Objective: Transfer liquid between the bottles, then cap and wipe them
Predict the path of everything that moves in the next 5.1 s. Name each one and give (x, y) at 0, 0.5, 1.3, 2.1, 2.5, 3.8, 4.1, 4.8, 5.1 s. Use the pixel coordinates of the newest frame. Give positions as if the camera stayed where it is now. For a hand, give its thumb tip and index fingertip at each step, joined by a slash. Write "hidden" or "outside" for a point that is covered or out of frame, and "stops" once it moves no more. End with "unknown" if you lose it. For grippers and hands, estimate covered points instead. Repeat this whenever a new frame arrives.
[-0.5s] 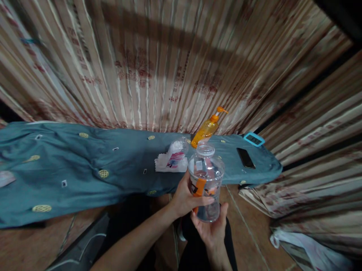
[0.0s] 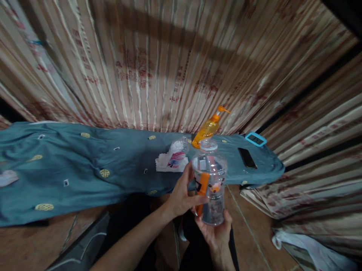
large clear plastic bottle with orange label: (209, 183) (217, 178) (210, 180) (213, 178) (216, 180) (219, 183) stops
left hand: (209, 200)/(200, 164) (191, 155)/(171, 130) (188, 153)/(176, 141) (187, 150)/(177, 142) (187, 150)/(179, 141) stops
right hand: (224, 209)/(209, 199) (232, 201)/(222, 189) (225, 197)/(217, 193) (235, 199)/(224, 190) (237, 206)/(232, 191) (235, 218)/(231, 195) (234, 216)/(232, 194) (235, 210)/(228, 189) (236, 219)/(229, 191)

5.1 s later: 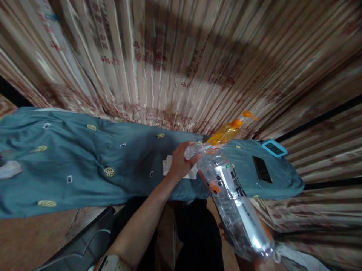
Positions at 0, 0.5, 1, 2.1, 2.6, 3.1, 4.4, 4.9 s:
right hand: (253, 254)/(242, 210) (252, 241)/(237, 213) (252, 225)/(240, 211) (252, 245)/(243, 213) (251, 257)/(242, 219) (252, 258)/(247, 215) unknown

